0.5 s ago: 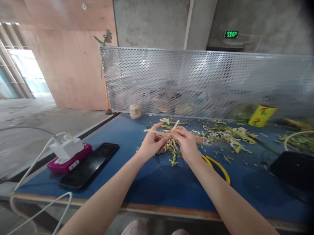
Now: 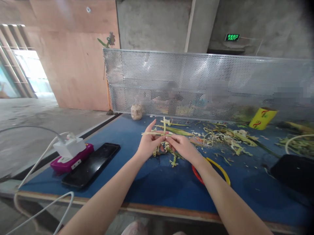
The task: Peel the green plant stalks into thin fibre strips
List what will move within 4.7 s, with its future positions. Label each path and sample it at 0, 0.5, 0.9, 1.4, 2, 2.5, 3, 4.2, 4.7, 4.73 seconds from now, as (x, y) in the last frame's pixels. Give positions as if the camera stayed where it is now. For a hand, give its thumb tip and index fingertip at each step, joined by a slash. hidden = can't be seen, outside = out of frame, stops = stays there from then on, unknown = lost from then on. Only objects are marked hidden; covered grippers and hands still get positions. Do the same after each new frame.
pale green plant stalk strip: (163, 134) (163, 134) (169, 136) (173, 134) (174, 135) (173, 136) (169, 136) (169, 137) (166, 138) (166, 138)
left hand: (169, 137)/(156, 120) (167, 136)/(153, 120) (167, 134)/(155, 122) (170, 139)/(155, 119) (171, 142)/(160, 123) (167, 137)/(156, 121) (164, 132)/(150, 119) (173, 143)/(162, 122) (167, 140)/(156, 116) (168, 140)/(157, 117)
right hand: (167, 137)/(171, 146) (172, 139)/(179, 151) (170, 142)/(166, 139) (170, 137)/(166, 137) (173, 134)/(173, 136) (171, 136)/(168, 142) (168, 138)/(165, 143) (171, 135)/(166, 135) (170, 140)/(176, 149) (171, 141)/(177, 149)

